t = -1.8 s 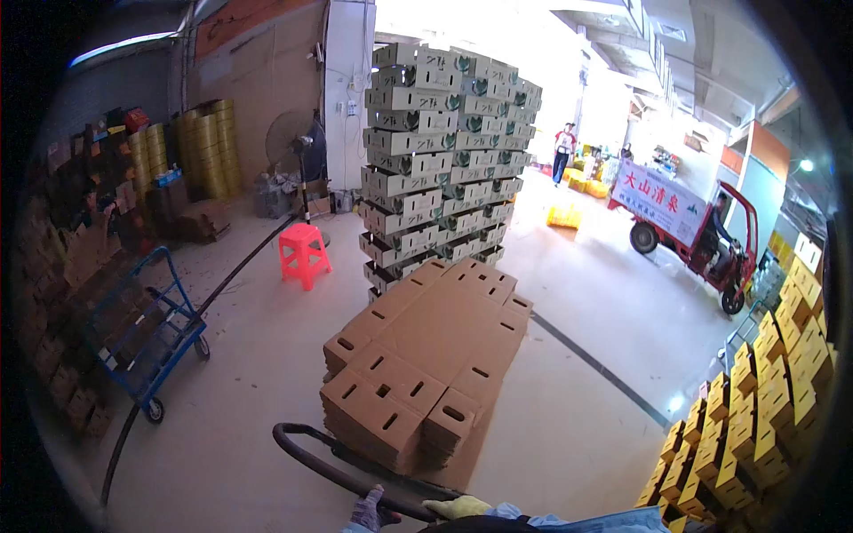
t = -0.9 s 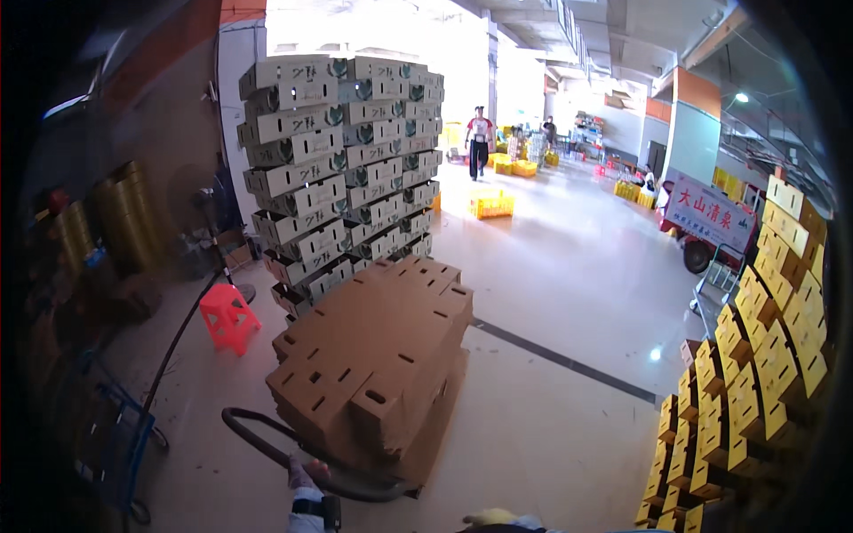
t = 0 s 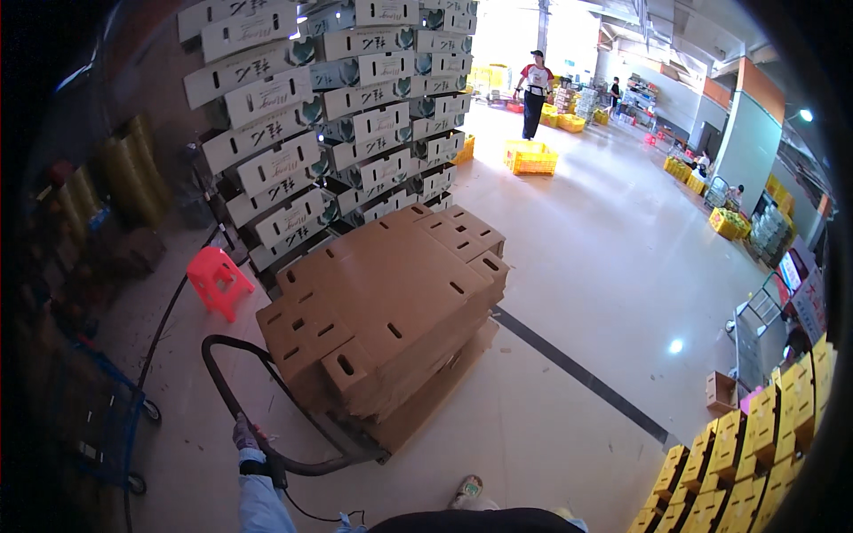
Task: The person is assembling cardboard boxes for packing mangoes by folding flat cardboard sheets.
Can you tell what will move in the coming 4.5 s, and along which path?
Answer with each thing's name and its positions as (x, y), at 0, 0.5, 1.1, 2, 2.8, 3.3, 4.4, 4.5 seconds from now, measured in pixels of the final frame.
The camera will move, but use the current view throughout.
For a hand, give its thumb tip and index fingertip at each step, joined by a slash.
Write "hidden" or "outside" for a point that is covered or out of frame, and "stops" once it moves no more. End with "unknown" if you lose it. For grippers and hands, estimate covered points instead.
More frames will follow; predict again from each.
hand cart loaded with flat cardboard sheets: (371, 346) (400, 314) (432, 284) (468, 229) (474, 216) stops
brown and white cardboard mango box: hidden hidden hidden (459, 234) (459, 234) (463, 232) (495, 207) (495, 205)
left hand: (235, 411)/(246, 420) (254, 391)/(265, 404) (313, 364)/(307, 372) (493, 249)/(476, 242) (532, 257)/(528, 272) (533, 244)/(531, 249) (541, 188)/(533, 190) (542, 183)/(531, 185)
right hand: (540, 514)/(541, 514) (553, 412)/(552, 414) (588, 366)/(586, 371) (604, 260)/(603, 262) (558, 193)/(555, 193) (511, 170)/(505, 171) (503, 164)/(498, 164) (506, 163)/(501, 164)

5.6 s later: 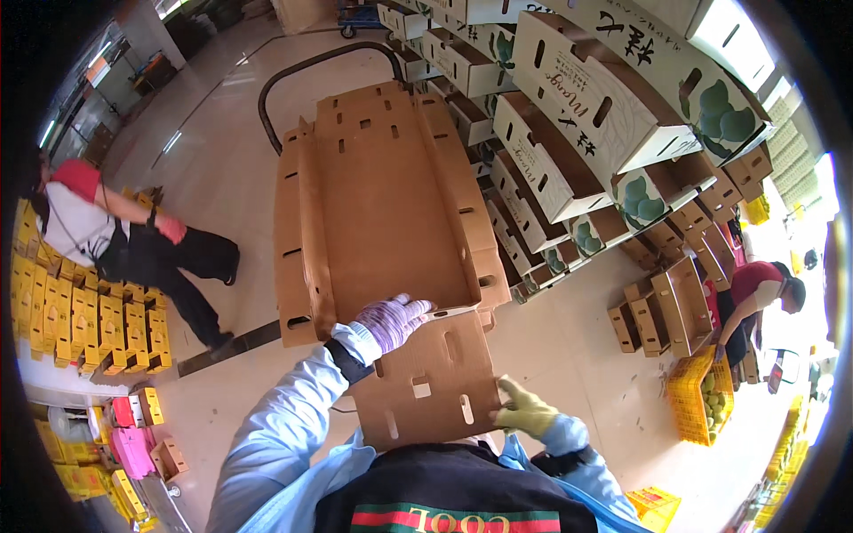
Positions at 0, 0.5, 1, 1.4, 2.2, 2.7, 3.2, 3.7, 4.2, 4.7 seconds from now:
brown and white cardboard mango box: (389, 240) (386, 239) (381, 224) (391, 211) (370, 222) (343, 261) (352, 275) (373, 256) (374, 252) (365, 243)
left hand: (424, 316)/(425, 303) (356, 278)/(364, 260) (329, 321)/(294, 303) (387, 326)/(377, 278) (387, 307)/(368, 276) (421, 331)/(425, 324) (366, 381)/(350, 369) (378, 370)/(374, 339) (417, 332)/(422, 318) (421, 309)/(425, 298)
right hand: (501, 419)/(497, 377) (471, 312)/(474, 275) (471, 290)/(493, 256) (449, 317)/(423, 273) (422, 365)/(413, 327) (494, 355)/(486, 341) (459, 289)/(459, 263) (498, 315)/(482, 293) (494, 342)/(510, 309) (501, 334)/(511, 273)

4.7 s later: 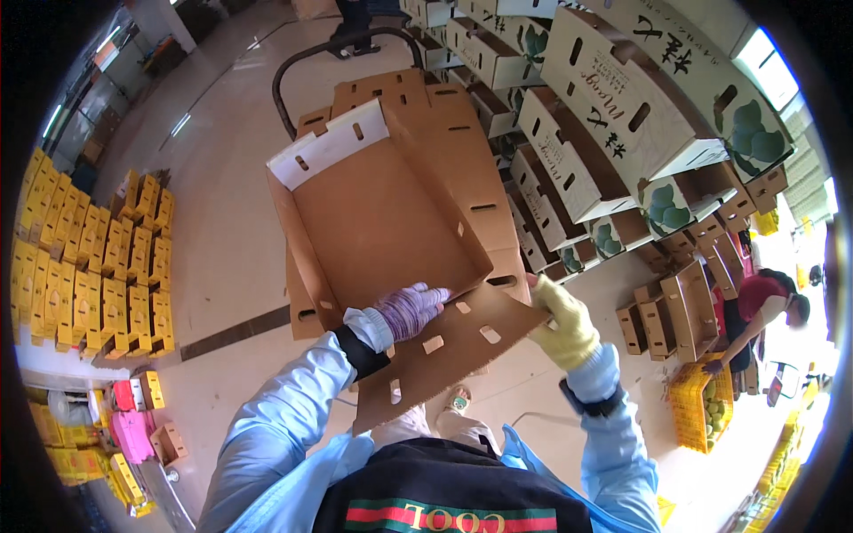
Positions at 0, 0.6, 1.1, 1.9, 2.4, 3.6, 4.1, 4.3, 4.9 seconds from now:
brown and white cardboard mango box: (380, 233) (365, 236) (367, 211) (364, 243) (474, 325) (574, 331) stops
left hand: (439, 305)/(443, 293) (336, 342)/(298, 329) (383, 329)/(359, 282) (355, 348)/(352, 343) (338, 420)/(339, 398) (484, 273)/(457, 231) (482, 269)/(454, 226) (472, 272)/(447, 229) (466, 274)/(473, 238)
right hand: (522, 334)/(535, 274) (458, 302)/(477, 277) (446, 323)/(414, 278) (444, 230)/(462, 200) (546, 369)/(543, 365) (550, 348)/(548, 349) (542, 345)/(533, 347) (501, 375)/(503, 375) (538, 336)/(539, 324)

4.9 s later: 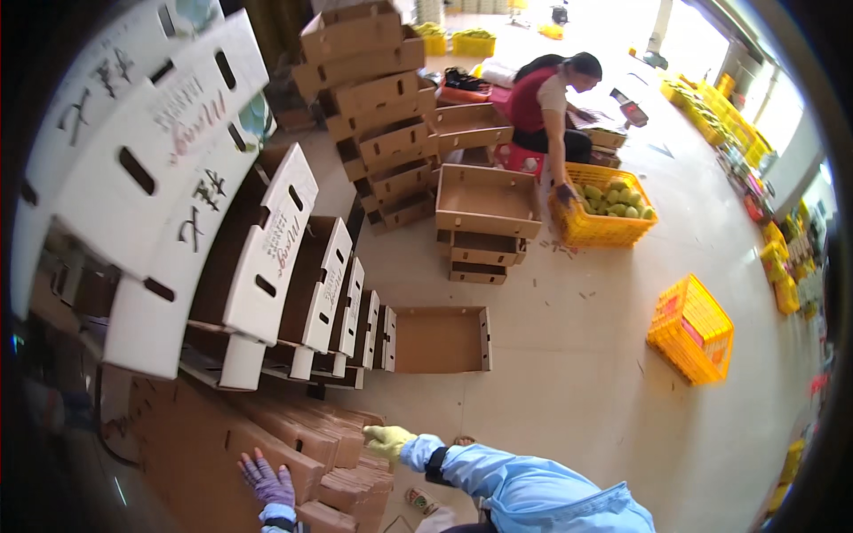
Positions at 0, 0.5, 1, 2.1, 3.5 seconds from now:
brown and white cardboard mango box: (436, 340) (436, 340) (436, 340) (462, 345) (625, 218)
left hand: (283, 472)/(253, 452) (295, 483)/(269, 456) (309, 491)/(277, 470) (280, 519)/(243, 527) outside
right hand: (371, 443)/(364, 429) (541, 487)/(540, 483) (467, 442)/(466, 430) (495, 387)/(491, 378) (500, 410)/(497, 398)

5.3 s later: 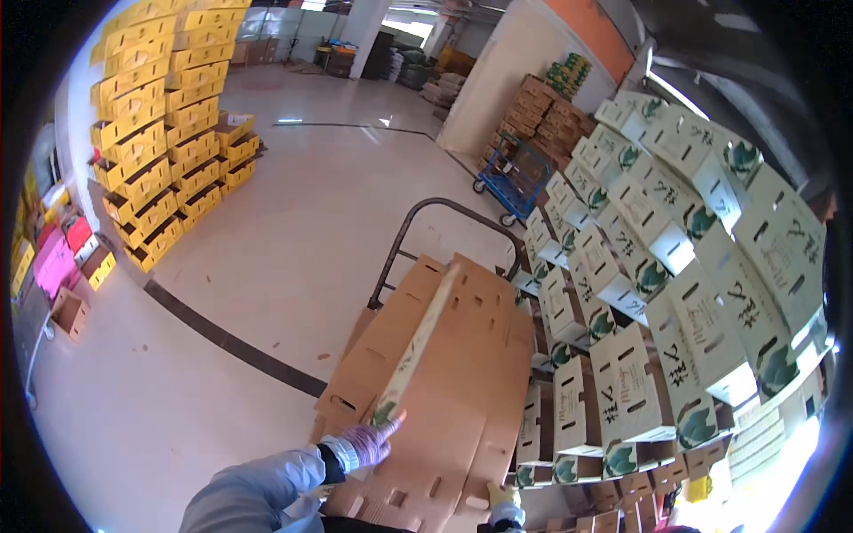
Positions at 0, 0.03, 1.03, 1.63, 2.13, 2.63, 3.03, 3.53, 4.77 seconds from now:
brown and white cardboard mango box: (446, 393) (453, 394) (455, 385) (464, 379) (468, 385) (474, 378) (465, 375) (465, 364) (403, 373)
left hand: (376, 435)/(385, 398) (382, 440)/(394, 405) (398, 468)/(400, 465) (449, 458)/(465, 437) (447, 440)/(449, 433) (436, 433)/(441, 427) (335, 386)/(362, 380) (393, 395)/(391, 370) (428, 447)/(430, 445)
right hand: (491, 484)/(498, 491) (492, 486)/(500, 493) (491, 493)/(496, 476) (478, 456)/(490, 455) (452, 524)/(464, 505) (487, 464)/(496, 442) (491, 444)/(502, 436) (492, 438)/(516, 418) (488, 452)/(498, 436)

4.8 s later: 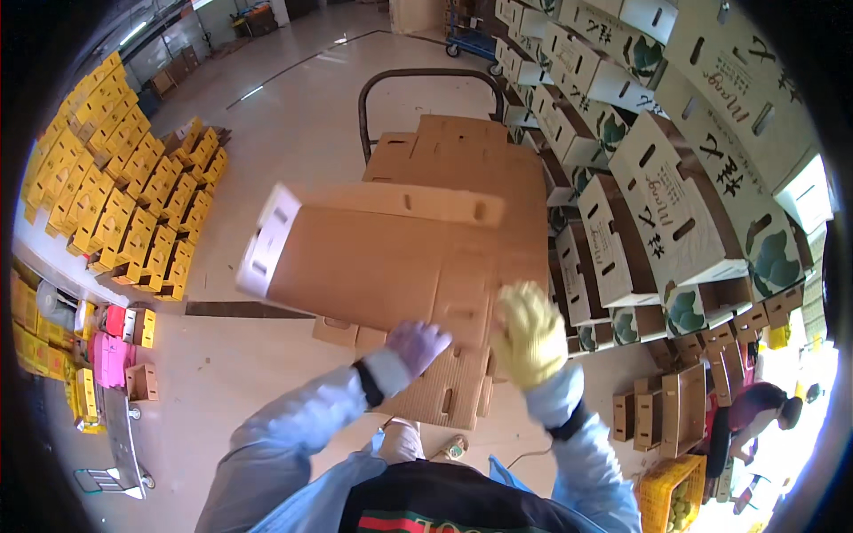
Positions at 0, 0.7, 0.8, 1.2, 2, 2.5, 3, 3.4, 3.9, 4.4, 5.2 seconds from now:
brown and white cardboard mango box: (380, 264) (450, 302) (454, 294) (451, 276) (430, 273) (410, 258) (376, 250) (479, 371) (575, 474) (675, 461) (700, 425)
left hand: (438, 339)/(442, 336) (410, 393)/(408, 353) (430, 401)/(439, 354) (461, 366)/(470, 355) (320, 361)/(344, 335) (399, 357)/(388, 316) (375, 397)/(378, 356) (403, 462)/(415, 448) (450, 486)/(463, 476) (492, 481)/(486, 474) (454, 460)/(447, 452)
right hand: (490, 333)/(493, 311) (516, 421)/(511, 399) (505, 414)/(501, 395) (515, 414)/(542, 391) (508, 355)/(525, 327) (471, 374)/(465, 326) (422, 402)/(422, 369) (472, 464)/(467, 456) (504, 526)/(508, 511) (627, 489)/(631, 482) (535, 475)/(533, 465)

